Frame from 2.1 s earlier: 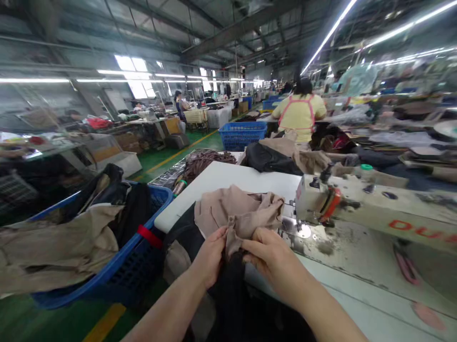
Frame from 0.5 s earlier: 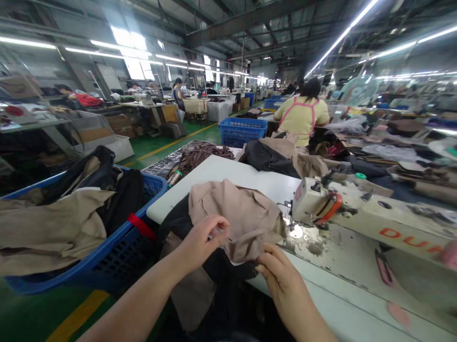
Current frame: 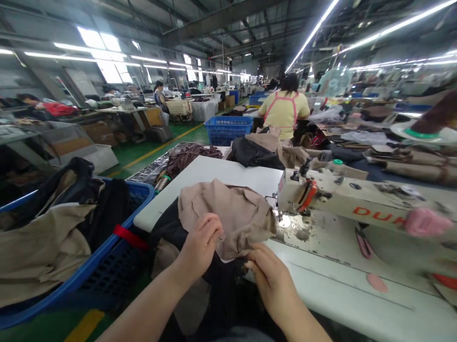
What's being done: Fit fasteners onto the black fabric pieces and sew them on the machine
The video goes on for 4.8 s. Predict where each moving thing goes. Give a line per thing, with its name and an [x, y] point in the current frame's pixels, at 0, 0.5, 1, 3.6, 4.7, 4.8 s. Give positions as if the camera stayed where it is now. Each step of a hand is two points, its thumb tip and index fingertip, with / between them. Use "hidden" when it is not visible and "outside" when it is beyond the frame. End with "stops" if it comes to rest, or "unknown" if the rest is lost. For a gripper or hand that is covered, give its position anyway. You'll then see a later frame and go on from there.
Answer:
black fabric piece with beige lining: [211, 245] [212, 245] [208, 244] [200, 230] [200, 238] [200, 239]
left hand: [219, 228]/[222, 235] [220, 228]/[219, 236] [221, 239]/[235, 235] [220, 240]/[219, 247] [224, 238]/[226, 238] [223, 240]/[227, 241]
right hand: [250, 257]/[249, 269] [246, 258]/[243, 262] [245, 254]/[243, 258] [229, 234]/[222, 230] [232, 242]/[227, 246] [232, 243]/[228, 248]

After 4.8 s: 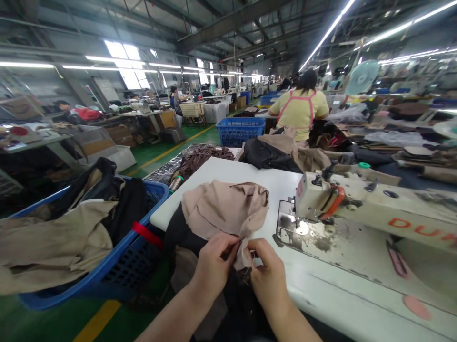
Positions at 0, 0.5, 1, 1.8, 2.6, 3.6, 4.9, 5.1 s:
black fabric piece with beige lining: [214, 242] [215, 246] [214, 245] [213, 244] [210, 244] [206, 250] [206, 249] [207, 253]
left hand: [238, 245]/[242, 246] [218, 240]/[223, 243] [221, 256]/[243, 244] [229, 262]/[237, 261] [219, 259]/[229, 257] [212, 281]/[221, 283] [225, 251]/[227, 246] [216, 237]/[218, 231]
right hand: [248, 249]/[244, 254] [257, 249]/[253, 255] [256, 251]/[252, 255] [252, 256]/[244, 247] [249, 251]/[240, 253] unknown

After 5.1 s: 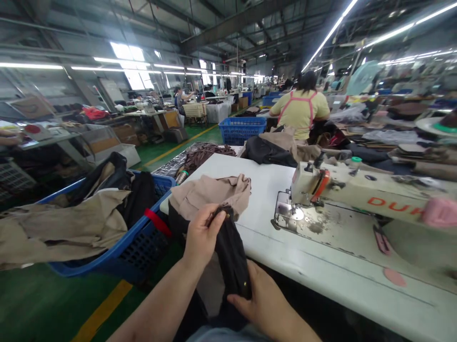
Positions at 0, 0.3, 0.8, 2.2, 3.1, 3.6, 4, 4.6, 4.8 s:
black fabric piece with beige lining: [214, 228] [215, 238] [236, 243] [244, 230] [246, 226] stops
left hand: [223, 212]/[224, 209] [226, 173]/[224, 173] [270, 214]/[267, 212] [277, 244]/[286, 240] [277, 241]/[283, 238] [279, 245]/[282, 234] [275, 239]/[277, 235] [276, 241]/[277, 235] [278, 241]/[281, 238]
right hand: [234, 299]/[233, 258] [206, 300]/[213, 256] [259, 335]/[246, 316] [289, 250]/[293, 256] [291, 234]/[287, 239] [293, 227]/[291, 236] [324, 226]/[325, 245] [384, 250]/[380, 250] [383, 245]/[390, 247]

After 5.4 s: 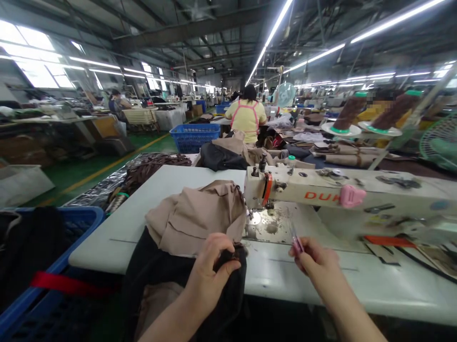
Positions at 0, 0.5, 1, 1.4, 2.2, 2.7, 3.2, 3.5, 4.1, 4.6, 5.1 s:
pink thread snips: [296, 242] [261, 258] [259, 252] [253, 252] [261, 252] [263, 245] [258, 258] [257, 258] [254, 259] [263, 244] [259, 269]
left hand: [232, 259]/[232, 253] [233, 260]/[228, 236] [234, 259]/[227, 236] [235, 259]/[229, 236] [234, 259]/[228, 237] [233, 259]/[227, 236] [233, 262]/[230, 239] [234, 263]/[231, 240] [235, 265]/[232, 242] [233, 263]/[230, 242] [232, 262]/[236, 252]
right hand: [298, 250]/[294, 250] [257, 259]/[262, 274] [254, 252]/[256, 265] [249, 252]/[251, 261] [257, 251]/[261, 265] [262, 247]/[267, 264] [255, 257]/[262, 273] [254, 257]/[263, 275] [252, 256]/[263, 277] [253, 244]/[249, 235] [255, 259]/[240, 255]

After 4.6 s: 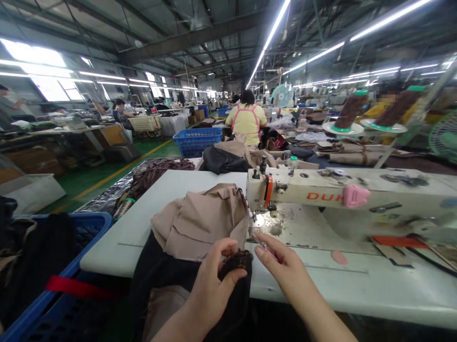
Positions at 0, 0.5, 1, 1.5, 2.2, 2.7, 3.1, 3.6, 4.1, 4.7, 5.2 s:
pink thread snips: [266, 247] [262, 272] [260, 272] [252, 269] [254, 256] [268, 250] [292, 244] [298, 247] stops
round pink tailor's chalk: [339, 256] [339, 256] [339, 256] [339, 256] [339, 256] [339, 256] [339, 256] [346, 258] [346, 262] [263, 265] [242, 261]
left hand: [237, 266]/[233, 245] [236, 265]/[239, 255] [229, 265]/[240, 256] [225, 261]/[237, 262] [229, 255]/[238, 249] [227, 251]/[233, 255] [232, 260]/[234, 256] [232, 261]/[233, 260] [230, 260]/[234, 259] [230, 263]/[233, 264] [234, 263]/[235, 265]
right hand: [256, 247]/[252, 238] [259, 261]/[243, 258] [261, 267]/[243, 259] [255, 264]/[239, 262] [250, 254]/[240, 254] [254, 247]/[249, 248] [292, 250]/[293, 240] [339, 250]/[342, 247] [334, 252]/[340, 258] [268, 268]/[269, 260] [253, 268]/[248, 261]

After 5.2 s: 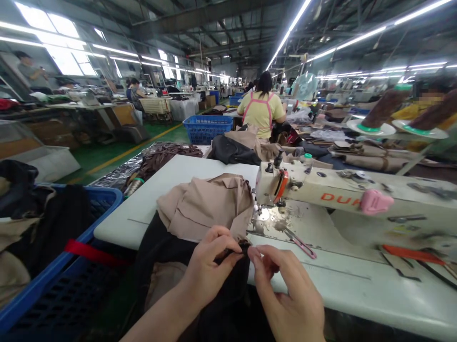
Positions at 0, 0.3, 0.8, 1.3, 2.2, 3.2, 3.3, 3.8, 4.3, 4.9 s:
round pink tailor's chalk: [252, 253] [249, 250] [249, 251] [251, 253] [326, 250] [339, 254] stops
left hand: [239, 252]/[240, 254] [239, 253]/[242, 255] [238, 252]/[241, 254] [239, 252]/[241, 254] [235, 249]/[234, 241] [237, 248]/[233, 236] [237, 248]/[233, 236] [237, 256]/[239, 237] stops
right hand: [259, 260]/[255, 253] [256, 258]/[252, 250] [255, 259]/[250, 252] [257, 259]/[253, 253] [315, 242]/[316, 246] [258, 247]/[249, 243] [256, 247]/[248, 244] [257, 245]/[254, 252] [249, 247]/[245, 254] [248, 250]/[247, 250]

